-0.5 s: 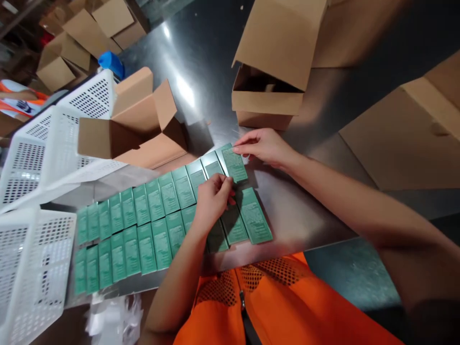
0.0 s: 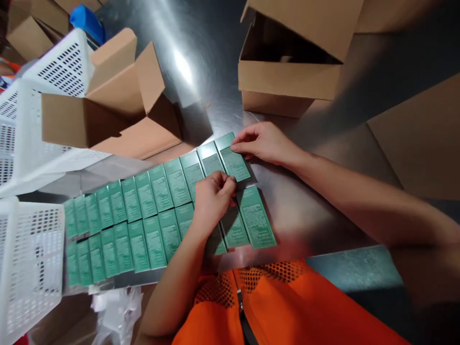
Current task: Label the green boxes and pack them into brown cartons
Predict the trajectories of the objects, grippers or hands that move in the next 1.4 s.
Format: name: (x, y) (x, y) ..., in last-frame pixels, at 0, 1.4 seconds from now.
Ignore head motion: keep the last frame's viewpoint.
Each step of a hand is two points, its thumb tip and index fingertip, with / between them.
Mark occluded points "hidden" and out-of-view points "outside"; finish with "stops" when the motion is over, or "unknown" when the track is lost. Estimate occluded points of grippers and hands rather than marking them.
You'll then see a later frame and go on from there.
right hand: (229, 149)/(231, 146) (234, 130)/(239, 118)

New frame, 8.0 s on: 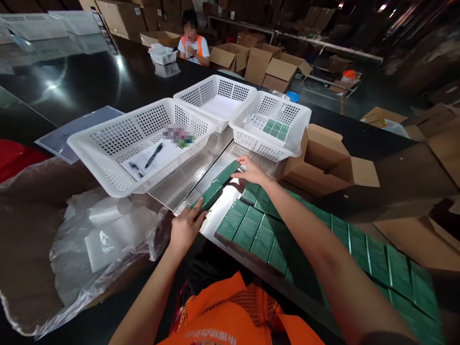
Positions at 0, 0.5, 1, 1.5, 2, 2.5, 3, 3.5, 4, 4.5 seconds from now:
green box: (250, 193) (250, 193) (252, 187) (241, 178) (238, 179) stops
green box: (232, 220) (232, 220) (232, 220) (218, 206) (215, 206) stops
green box: (262, 200) (262, 200) (262, 200) (262, 200) (262, 200) (258, 194) (243, 183) (248, 185) stops
green box: (247, 229) (247, 229) (247, 229) (247, 229) (247, 229) (240, 224) (223, 209) (226, 213) stops
green box: (277, 206) (277, 206) (277, 206) (277, 206) (277, 206) (277, 206) (277, 206) (277, 202) (253, 189) (250, 187)
green box: (264, 239) (264, 239) (264, 239) (264, 239) (264, 239) (264, 239) (264, 239) (263, 240) (233, 220) (232, 217)
left hand: (204, 211)/(201, 200) (199, 210)/(196, 199) (211, 229)/(205, 242) (213, 226)/(206, 237) (210, 225)/(198, 233) (236, 238)/(229, 253) (216, 223)/(208, 233) (254, 257)/(249, 275) (226, 238)/(218, 246) (234, 243)/(222, 259)
right hand: (232, 176)/(235, 162) (235, 172)/(228, 166) (247, 186)/(249, 170) (241, 183)/(246, 166) (245, 183)/(248, 162) (259, 197)/(260, 179) (246, 185)/(248, 172) (274, 204)/(273, 187) (255, 197)/(259, 179) (262, 195)/(267, 170)

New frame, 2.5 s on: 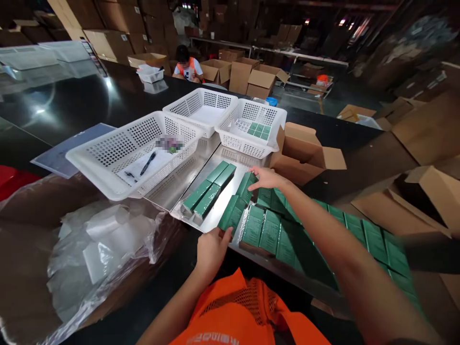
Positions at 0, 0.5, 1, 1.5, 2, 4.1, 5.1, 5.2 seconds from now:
green box: (247, 187) (232, 178) (235, 178) (235, 178) (235, 178) (230, 176) (230, 172) (230, 172)
green box: (231, 214) (215, 202) (218, 204) (218, 204) (218, 204) (216, 204) hidden hidden
green box: (264, 197) (264, 197) (265, 193) (242, 183) (239, 181) (237, 178) stops
green box: (253, 226) (253, 226) (254, 226) (225, 211) (224, 209) (223, 207) hidden hidden
green box: (278, 202) (278, 202) (278, 202) (278, 202) (278, 202) (244, 181) (245, 178) (245, 178)
green box: (270, 233) (270, 233) (270, 233) (270, 233) (270, 233) (230, 213) (234, 213) (234, 213)
green box: (287, 241) (287, 241) (287, 241) (287, 241) (287, 241) (287, 241) (278, 235) (273, 230)
left hand: (229, 227)/(224, 242) (210, 217)/(204, 227) (246, 241)/(244, 259) (220, 228)/(214, 237) (227, 231)/(218, 247) (204, 170)/(208, 170) (298, 201)/(291, 185) (290, 195)/(286, 179)
right hand: (247, 189)/(247, 174) (235, 181)/(236, 168) (262, 194)/(260, 180) (244, 190)/(246, 173) (250, 187)/(252, 165) (244, 190)/(248, 181) (268, 250)/(267, 235) (263, 246)/(257, 231)

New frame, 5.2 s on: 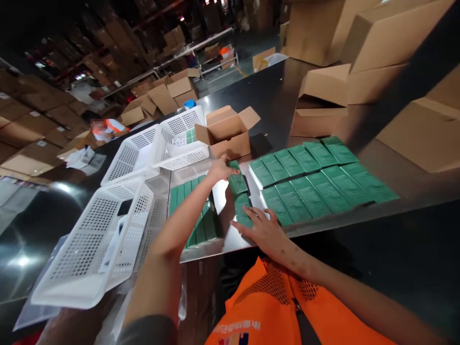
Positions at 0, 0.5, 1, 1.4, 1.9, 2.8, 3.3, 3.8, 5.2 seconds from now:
green box: (236, 180) (211, 185) (213, 188) (212, 184) stops
green box: (244, 211) (224, 214) (218, 218) (217, 219) hidden hidden hidden hidden hidden
green box: (262, 172) (262, 172) (262, 172) (262, 172) (262, 174) (218, 186) (225, 190) (216, 180) (216, 180)
green box: (277, 205) (277, 205) (277, 205) (277, 205) (274, 202) (228, 215) (233, 217) hidden hidden
green box: (275, 168) (275, 168) (275, 168) (275, 168) (275, 168) (275, 168) (275, 168) (277, 168) (235, 177)
green box: (311, 195) (311, 195) (311, 195) (311, 195) (311, 195) (311, 195) (311, 195) (311, 195) (301, 193)
left hand: (239, 172)/(230, 161) (214, 176)/(210, 174) (214, 178)/(212, 176) (218, 175)/(212, 172) (262, 167)/(254, 165) (225, 174)/(219, 174) (228, 175)/(222, 172) (267, 159)/(261, 157) (289, 158)/(278, 154)
right hand: (245, 229)/(233, 222) (230, 231)/(225, 224) (221, 241)/(220, 226) (221, 251)/(219, 219) (276, 222)/(268, 221) (228, 236)/(228, 224) (231, 247)/(229, 216) (294, 216)/(280, 209) (325, 212)/(302, 205)

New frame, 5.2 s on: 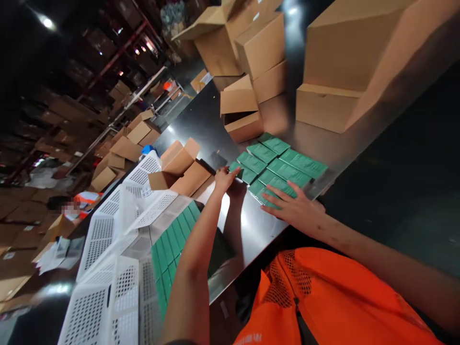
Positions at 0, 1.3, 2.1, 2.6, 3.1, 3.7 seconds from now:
green box: (243, 172) (211, 207) hidden hidden (208, 213) (208, 213)
green box: (262, 195) (222, 240) stops
green box: (252, 162) (252, 162) (230, 184) (210, 202) stops
green box: (277, 183) (277, 183) (264, 206) (230, 225) (229, 232) (228, 230)
left hand: (241, 167)/(232, 166) (209, 189)/(205, 186) (229, 175)/(225, 168) (213, 192)/(208, 191) stops
right hand: (282, 206)/(263, 208) (250, 247)/(234, 233) (279, 226)/(264, 226) (242, 255)/(238, 241) (244, 244)/(233, 236) (236, 249)/(231, 235)

